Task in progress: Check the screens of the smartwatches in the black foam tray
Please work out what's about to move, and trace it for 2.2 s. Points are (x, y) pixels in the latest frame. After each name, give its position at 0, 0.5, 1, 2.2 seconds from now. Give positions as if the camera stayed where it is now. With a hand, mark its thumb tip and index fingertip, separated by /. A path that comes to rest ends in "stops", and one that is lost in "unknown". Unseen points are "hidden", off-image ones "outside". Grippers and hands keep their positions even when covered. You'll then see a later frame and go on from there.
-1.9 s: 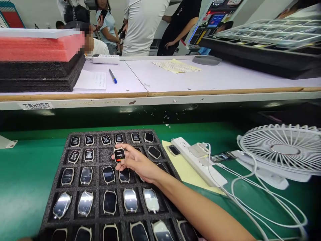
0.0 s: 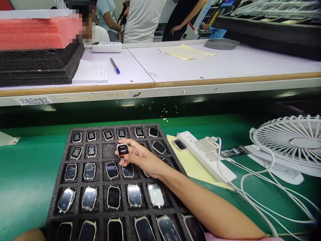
silver smartwatch with black screen: hidden hidden (78, 143) (104, 141)

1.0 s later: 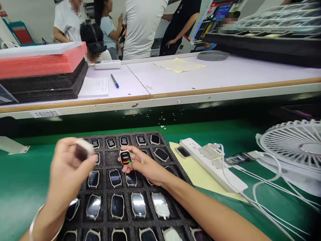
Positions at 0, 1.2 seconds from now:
silver smartwatch with black screen: (84, 150) (107, 148)
left hand: (96, 154)/(84, 142) (113, 153)/(108, 140)
right hand: (128, 166)/(122, 149) (125, 158)/(122, 150)

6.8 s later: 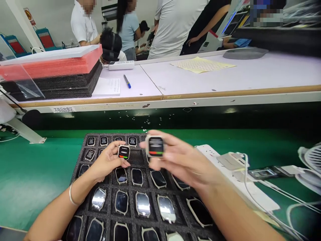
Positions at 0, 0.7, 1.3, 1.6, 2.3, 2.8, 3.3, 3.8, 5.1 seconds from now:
silver smartwatch with black screen: (124, 152) (121, 150) (122, 150) (123, 151) (123, 152) (124, 143) outside hidden (121, 155)
silver smartwatch with black screen: (155, 147) (138, 151) (138, 150) (138, 151) (141, 151) (141, 143) hidden hidden (135, 154)
left hand: (127, 160)/(125, 144) (126, 156)/(123, 142) (126, 156)/(124, 142) (125, 154)/(124, 142) (125, 153)/(124, 144) (124, 142)/(125, 133) (126, 8)/outside unknown
right hand: (153, 156)/(143, 138) (139, 158)/(134, 143) (139, 159)/(135, 143) (139, 158)/(135, 143) (138, 157)/(137, 145) (145, 135)/(137, 133) unknown

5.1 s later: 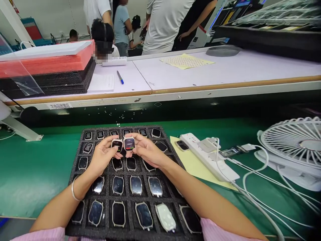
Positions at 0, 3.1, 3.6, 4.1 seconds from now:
left hand: (121, 146)/(119, 137) (118, 147)/(118, 133) (117, 141)/(118, 134) (114, 139)/(116, 133)

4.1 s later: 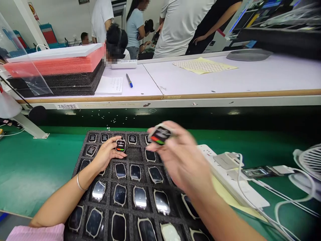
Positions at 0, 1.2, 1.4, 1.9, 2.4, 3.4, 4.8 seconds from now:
left hand: (119, 144)/(121, 137) (126, 153)/(123, 138) (126, 151)/(122, 139) (124, 152)/(122, 141) (124, 149)/(124, 141) (126, 151)/(123, 141) (124, 153)/(125, 142)

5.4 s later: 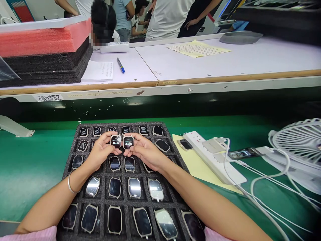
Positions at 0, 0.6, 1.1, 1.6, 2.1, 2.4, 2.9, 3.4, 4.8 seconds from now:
silver smartwatch with black screen: (116, 141) (109, 141) (113, 142) (113, 146) (111, 146) hidden hidden hidden hidden
silver smartwatch with black screen: hidden hidden hidden hidden (145, 146) (139, 142) (106, 139) (106, 142) (108, 145)
silver smartwatch with black screen: (162, 145) (162, 145) (162, 145) (162, 146) (162, 146) (159, 139) (111, 150) (115, 144) (117, 147)
left hand: (117, 147)/(117, 134) (117, 144)/(114, 134) (116, 150)/(115, 138) (118, 148)/(117, 136) (149, 150)/(146, 144) (145, 142)/(138, 138) (112, 141)/(110, 136) (110, 146)/(109, 135) (113, 147)/(112, 137)
right hand: (128, 148)/(124, 136) (127, 146)/(122, 135) (129, 145)/(127, 131) (132, 143)/(128, 128) (159, 144)/(162, 144) (156, 140)/(154, 137) (115, 146)/(110, 138) (120, 146)/(113, 138) (121, 150)/(114, 139)

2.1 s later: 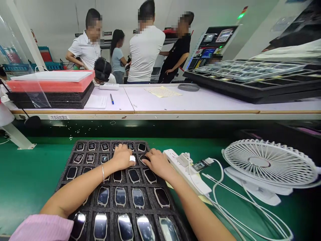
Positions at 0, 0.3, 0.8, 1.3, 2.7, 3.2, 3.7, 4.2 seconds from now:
silver smartwatch with black screen: (132, 159) (125, 153) (100, 151) (100, 154) stops
silver smartwatch with black screen: (144, 159) (141, 152) (103, 153) (106, 151) stops
left hand: (135, 163)/(132, 158) (129, 153)/(125, 150) (105, 152)/(104, 148) (103, 157)/(103, 148) (105, 157)/(105, 150) stops
right hand: (144, 159)/(146, 159) (140, 155)/(139, 153) (107, 153)/(104, 150) (111, 155)/(106, 150) (111, 157)/(107, 150) stops

